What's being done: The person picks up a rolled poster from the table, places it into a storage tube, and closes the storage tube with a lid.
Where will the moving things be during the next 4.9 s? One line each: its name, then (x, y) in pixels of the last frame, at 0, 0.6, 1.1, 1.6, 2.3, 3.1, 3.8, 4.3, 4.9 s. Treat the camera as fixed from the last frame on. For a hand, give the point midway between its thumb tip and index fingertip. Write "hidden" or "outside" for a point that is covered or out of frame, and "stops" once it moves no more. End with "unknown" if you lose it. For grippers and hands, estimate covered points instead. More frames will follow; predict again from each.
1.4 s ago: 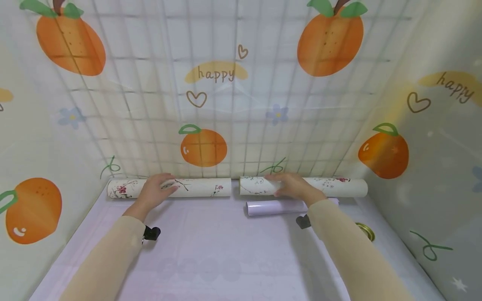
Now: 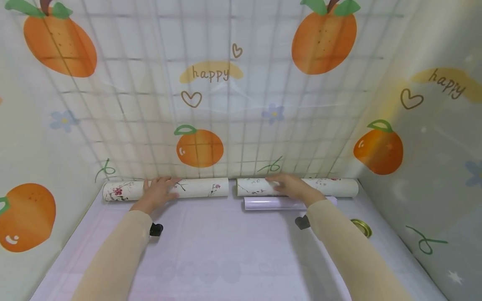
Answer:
white floral storage tube: (166, 189) (165, 191) (161, 197) (158, 202) (149, 209) (148, 220) (149, 224) stops
left hand: (198, 184) (199, 186) (197, 191) (194, 196) (188, 202) (185, 213) (185, 219) stops
right hand: (283, 182) (282, 182) (287, 187) (293, 192) (297, 198) (297, 201) (297, 205) (294, 207) (295, 209)

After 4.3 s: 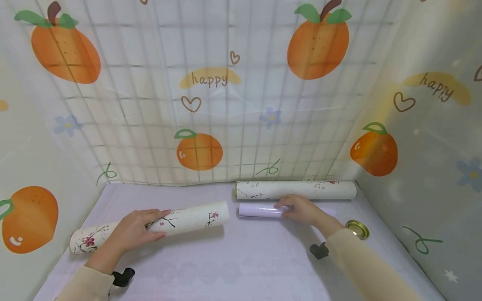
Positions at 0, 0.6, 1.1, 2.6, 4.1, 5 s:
white floral storage tube: (151, 225) (150, 227) (150, 229) (158, 231) (163, 230) (162, 231)
rolled lavender poster: (286, 212) (287, 213) (285, 214) (275, 222) (271, 218) (267, 218)
left hand: (187, 220) (186, 222) (187, 224) (191, 226) (197, 225) (195, 226)
right hand: (292, 208) (293, 210) (295, 212) (275, 219) (282, 207) (304, 211)

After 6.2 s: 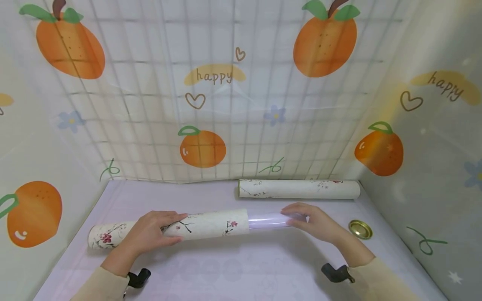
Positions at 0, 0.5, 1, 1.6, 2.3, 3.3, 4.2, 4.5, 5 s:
white floral storage tube: (169, 227) (171, 226) (171, 227) (172, 227) (170, 226) (173, 225) (177, 224) stops
right hand: (297, 214) (289, 214) (287, 214) (299, 208) (303, 209) (294, 208) (287, 212) (285, 214) (280, 216)

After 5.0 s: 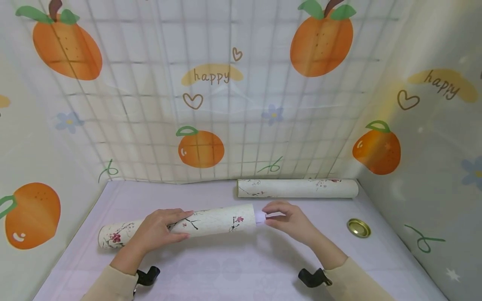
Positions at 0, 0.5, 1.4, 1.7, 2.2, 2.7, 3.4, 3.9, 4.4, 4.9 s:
right hand: (279, 215) (274, 216) (280, 213) (286, 213) (303, 209) (325, 211) (349, 212) (355, 216) (362, 217) (360, 217)

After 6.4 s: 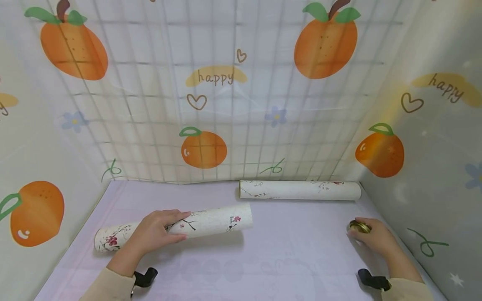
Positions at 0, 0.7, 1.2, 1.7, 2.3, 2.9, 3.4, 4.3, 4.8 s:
white floral storage tube: (173, 227) (174, 225) (174, 225) (175, 226) (176, 225) (178, 225) (179, 224) stops
round gold lid: (360, 227) (359, 223) (352, 218) (340, 212) (318, 205) (294, 202) (275, 205) (263, 209) (263, 212)
right hand: (361, 222) (360, 217) (354, 212) (345, 207) (325, 202) (303, 198) (285, 203) (276, 207) (275, 208)

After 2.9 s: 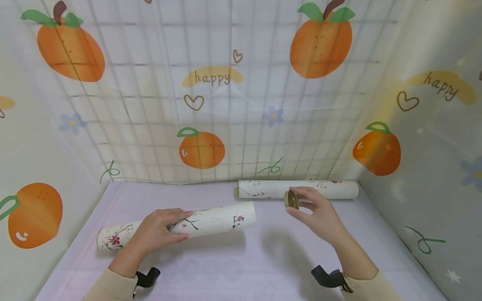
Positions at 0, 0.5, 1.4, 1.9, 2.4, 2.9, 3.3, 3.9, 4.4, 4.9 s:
white floral storage tube: (177, 225) (178, 224) (181, 223) (181, 223) (183, 224) (184, 224) (190, 222) (189, 224) (185, 225) (184, 226)
round gold lid: (291, 201) (272, 205) (261, 209) (261, 212) (262, 212) (262, 207) (268, 207) (267, 209) (267, 211) (265, 214)
left hand: (208, 223) (209, 222) (210, 222) (212, 222) (214, 222) (213, 220) (219, 219) (217, 221) stops
right hand: (300, 197) (283, 202) (274, 206) (273, 207) (274, 208) (273, 203) (279, 203) (277, 206) (277, 210) (277, 211)

